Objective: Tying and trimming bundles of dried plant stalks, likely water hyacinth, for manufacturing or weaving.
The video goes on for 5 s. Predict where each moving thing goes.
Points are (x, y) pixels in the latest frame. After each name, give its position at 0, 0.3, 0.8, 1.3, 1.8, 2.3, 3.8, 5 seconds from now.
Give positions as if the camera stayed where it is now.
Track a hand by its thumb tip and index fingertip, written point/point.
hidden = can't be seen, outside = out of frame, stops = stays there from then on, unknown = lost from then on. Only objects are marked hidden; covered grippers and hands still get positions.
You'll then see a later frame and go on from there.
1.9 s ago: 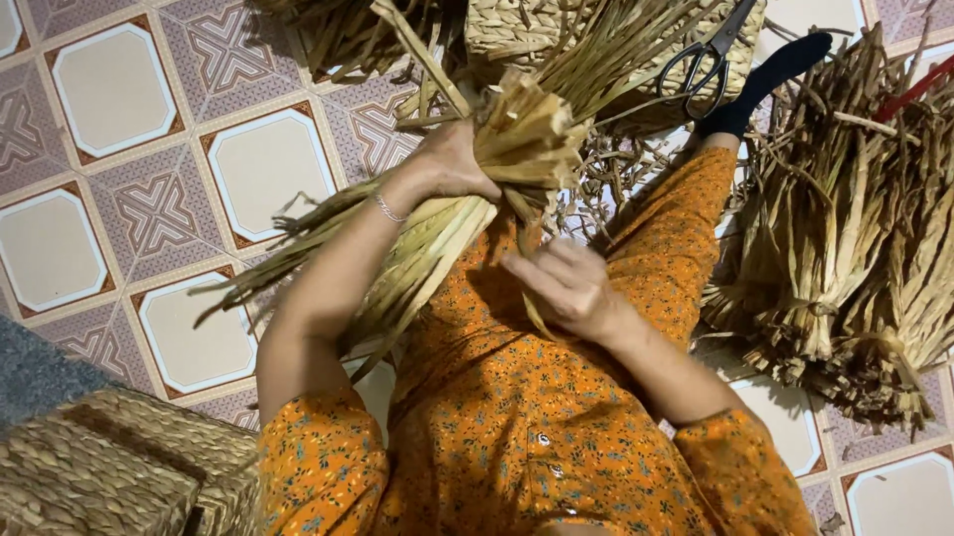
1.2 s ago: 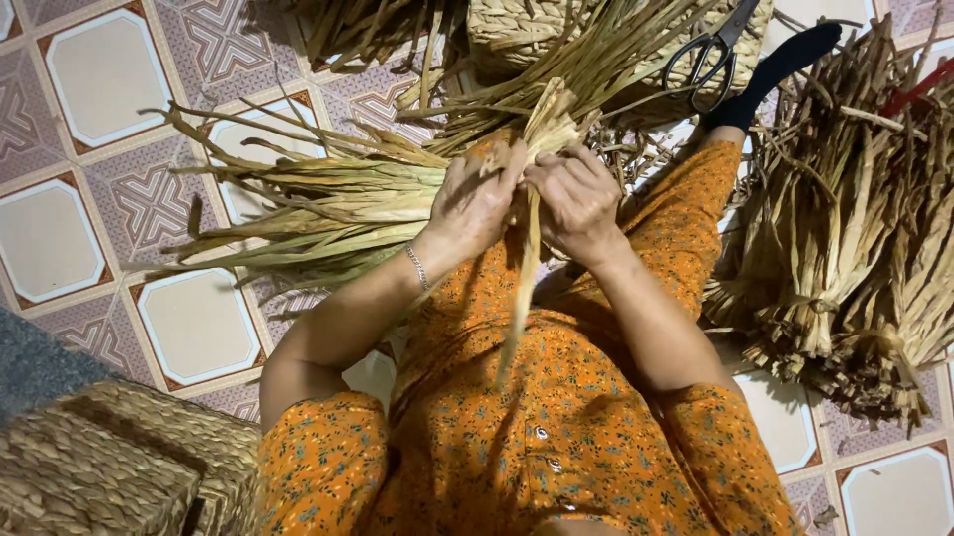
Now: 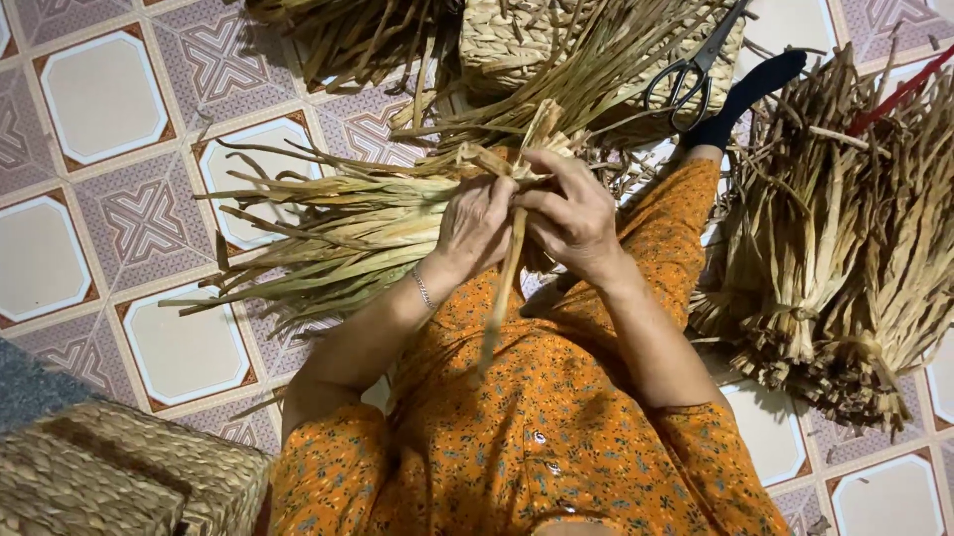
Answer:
single dried tying stalk: (517, 223) (523, 234) (502, 229) (517, 205) (508, 221) (514, 191) (508, 192) (521, 195)
left hand: (513, 207)/(512, 190) (522, 212)/(517, 192) (519, 216)/(512, 204) (515, 180)/(498, 193) (518, 179)/(505, 183) (513, 177)/(497, 173) (512, 192)/(515, 173) (540, 232)/(537, 205)
right hand: (516, 205)/(522, 199) (536, 209)/(532, 186) (541, 173)/(530, 173) (525, 220)/(525, 215) (512, 231)/(504, 220) (513, 248)/(506, 236) (563, 180)/(559, 184) (534, 218)/(520, 187)

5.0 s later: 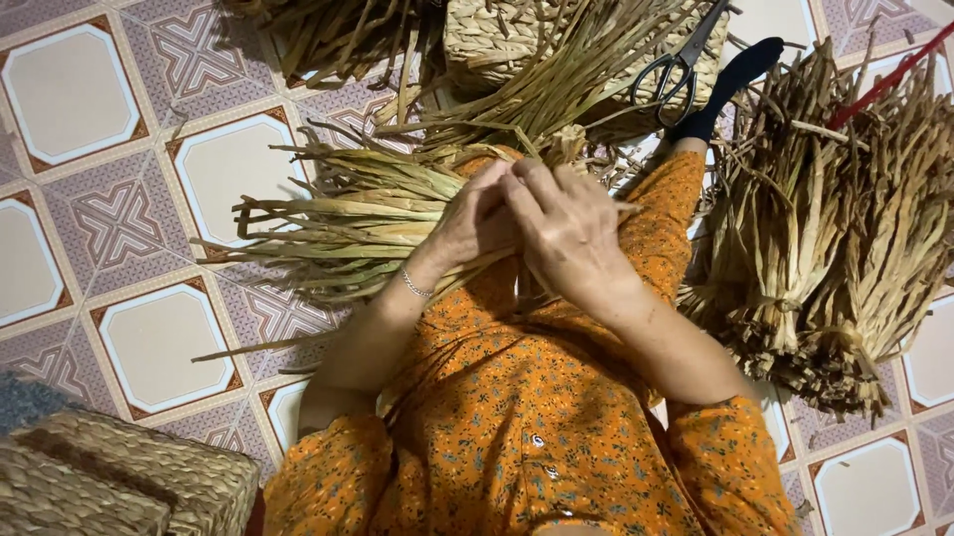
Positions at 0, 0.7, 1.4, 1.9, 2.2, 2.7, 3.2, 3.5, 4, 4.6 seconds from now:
pale bundle of dried stalks: (414, 216) (415, 222) (415, 212) (419, 228) (419, 229) (460, 239) (466, 235) stops
single dried tying stalk: (514, 186) (537, 195) (509, 178) (504, 160) (506, 161) (510, 145) stops
left hand: (534, 224)/(530, 197) (535, 222)/(527, 202) (503, 157)/(489, 157) (516, 208)/(486, 157) (500, 233)/(481, 159) (503, 204)/(493, 145) (496, 188)/(495, 161) (500, 189)/(482, 157) (509, 192)/(503, 166) (512, 191)/(492, 154)
right hand: (529, 210)/(514, 178) (562, 131)/(555, 139) (541, 263)/(512, 235) (533, 216)/(540, 218) (525, 218)/(534, 217) (545, 185)/(553, 182) (538, 166)/(545, 166) (525, 177)/(540, 166) (543, 171)/(543, 171) (540, 181)/(539, 184)

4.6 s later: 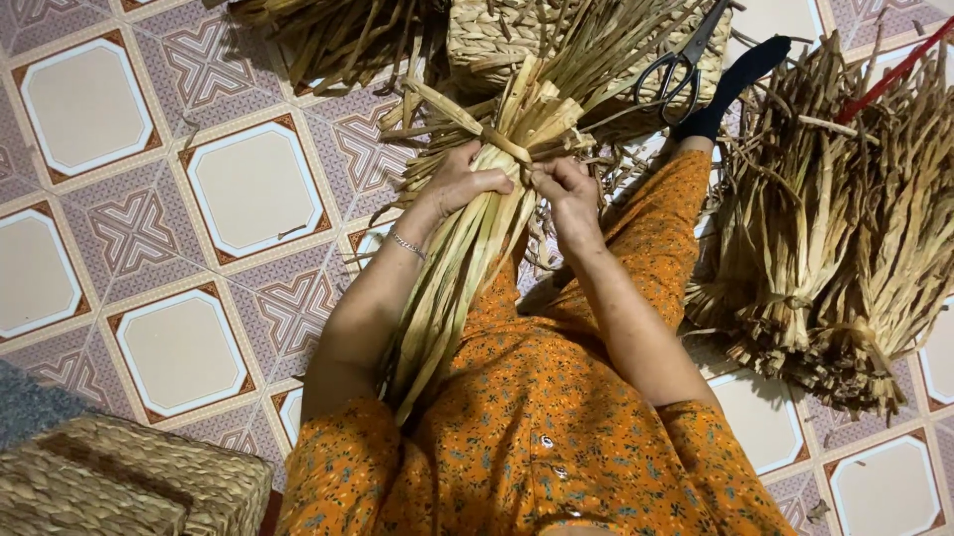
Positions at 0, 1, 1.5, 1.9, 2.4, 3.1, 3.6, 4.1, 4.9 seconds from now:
pale bundle of dried stalks: (470, 238) (455, 225) (455, 224) (459, 227) (455, 227) (457, 225) (454, 228) stops
single dried tying stalk: (502, 143) (499, 156) (498, 153) (501, 154) (507, 168) stops
left hand: (508, 188)/(489, 151) (475, 173)/(454, 143) (483, 178)/(473, 149) (493, 171)/(473, 133) (488, 163)/(496, 153) (496, 175)/(513, 163) (503, 162)/(506, 161) (501, 182)/(504, 164) (494, 178)/(498, 159)
right hand: (537, 176)/(535, 179) (508, 201)/(509, 199) (526, 202)/(524, 200) (520, 192)/(519, 189) (538, 180)/(539, 172) (518, 191)/(521, 186) (505, 183)/(516, 174) (512, 174)/(527, 176) (523, 170)/(513, 163)

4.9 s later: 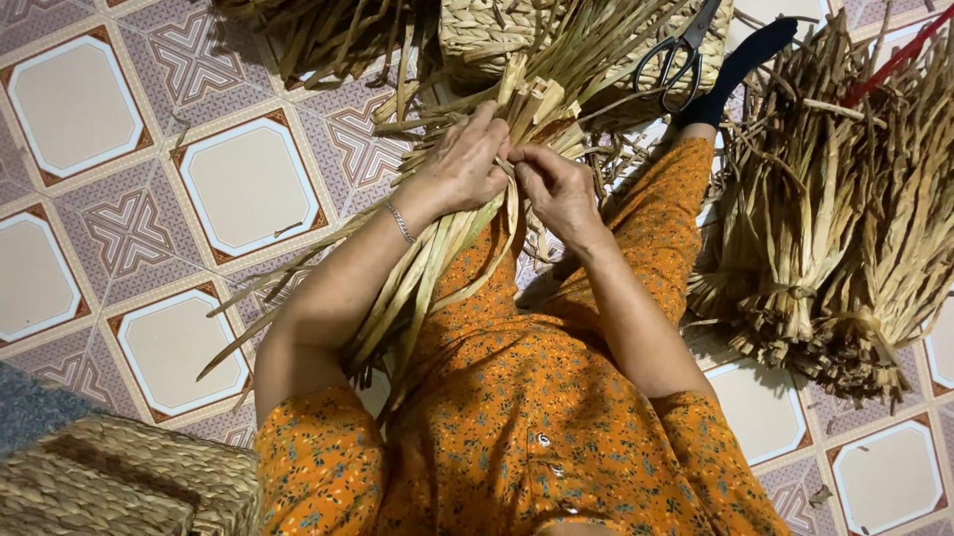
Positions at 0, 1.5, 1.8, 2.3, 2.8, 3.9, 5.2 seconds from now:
left hand: (490, 173)/(494, 154) (508, 153)/(506, 139) (511, 152)/(506, 145) (500, 163)/(500, 156) (502, 169)/(506, 153) (513, 162)/(512, 148) (515, 174)/(504, 167)
right hand: (519, 165)/(509, 158) (531, 156)/(532, 150) (524, 153)/(523, 145) (525, 163)/(528, 160) (530, 167)/(530, 162) (533, 162)/(547, 144) (533, 155)/(539, 169)

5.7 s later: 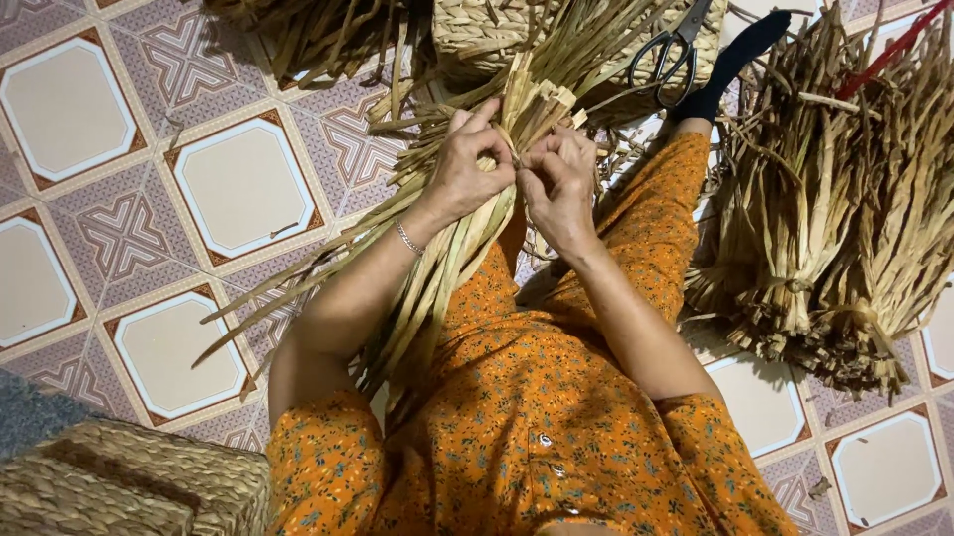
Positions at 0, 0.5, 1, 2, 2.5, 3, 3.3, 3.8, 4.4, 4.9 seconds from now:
pale bundle of dried stalks: (459, 235) (457, 225) (463, 242) (493, 255) (930, 266) (938, 394) (904, 374) (920, 340) outside outside
single dried tying stalk: (513, 156) (506, 156) (496, 189) (576, 192) outside (937, 454) (897, 432) (923, 430) outside outside
left hand: (508, 165)/(498, 164) (499, 166)/(491, 162) (483, 237)/(485, 143) (409, 281)/(439, 201) (581, 307)/(622, 275) (640, 354)/(703, 335) (622, 354)/(678, 335) (643, 362)/(689, 346) (643, 355)/(685, 339) (617, 340)/(650, 316)
right hand: (520, 168)/(527, 168) (520, 163)/(543, 143) (493, 250)/(500, 239) (568, 254)/(537, 228) outside outside (874, 442)/(908, 439) (860, 403)/(952, 376) (827, 330)/(873, 313) (744, 317)/(777, 286)

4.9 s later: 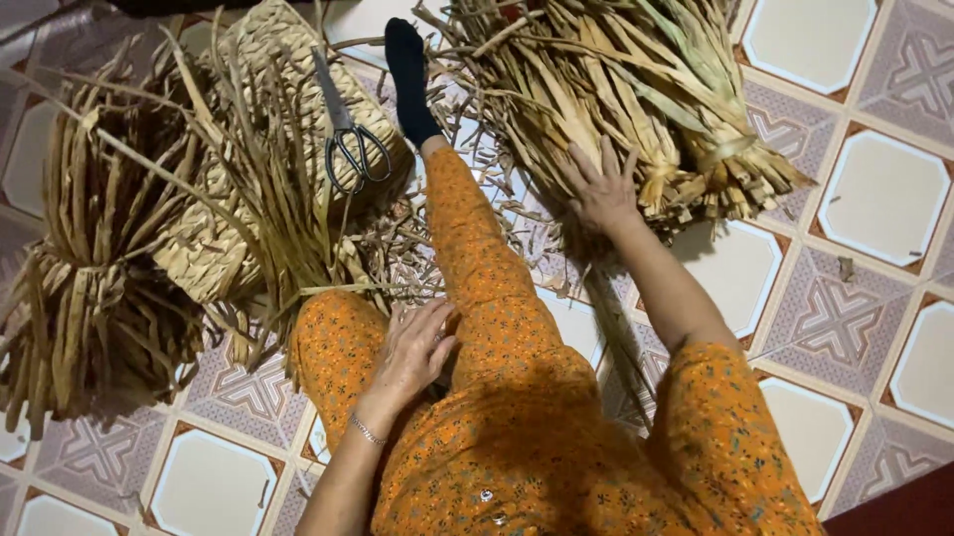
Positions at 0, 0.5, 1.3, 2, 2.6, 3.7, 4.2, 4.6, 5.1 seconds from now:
bunch of olive-brown stalks: (276, 208) (276, 208) (276, 208) (262, 230) (261, 255) (285, 250) (275, 264) (243, 235) (304, 256)
left hand: (451, 338)/(450, 302) (376, 292)/(363, 270) (351, 248)/(262, 222) (300, 238)/(243, 233) (296, 234)/(274, 229) (315, 236)/(292, 223) (299, 254)/(293, 247) (266, 216)/(204, 185) (354, 261)/(290, 210)
right hand: (569, 201)/(562, 160) (555, 192)/(554, 157) (328, 216)/(354, 202) (309, 234)/(302, 226) (323, 308)/(311, 224) (333, 243)/(306, 211) (333, 284)/(319, 218) (295, 244)/(295, 212) (323, 191)/(306, 206)

